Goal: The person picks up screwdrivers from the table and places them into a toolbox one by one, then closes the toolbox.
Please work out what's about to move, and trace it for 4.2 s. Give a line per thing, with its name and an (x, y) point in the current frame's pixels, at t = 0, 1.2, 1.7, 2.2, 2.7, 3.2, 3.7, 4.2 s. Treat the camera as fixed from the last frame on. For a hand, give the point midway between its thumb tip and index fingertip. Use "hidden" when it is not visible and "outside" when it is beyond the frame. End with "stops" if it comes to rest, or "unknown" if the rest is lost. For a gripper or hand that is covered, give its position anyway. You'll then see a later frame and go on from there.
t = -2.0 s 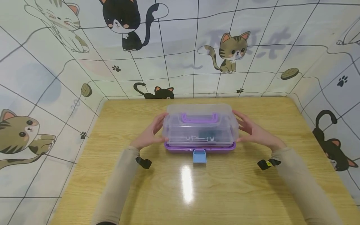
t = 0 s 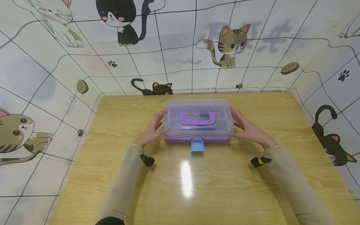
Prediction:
right hand: (233, 121) (224, 149) (208, 149) (207, 150) (207, 148) (206, 144) stops

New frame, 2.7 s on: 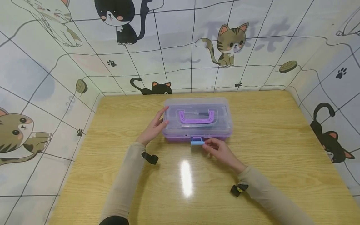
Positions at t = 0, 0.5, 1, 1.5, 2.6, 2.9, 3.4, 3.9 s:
right hand: (206, 146) (205, 142) (204, 141) stops

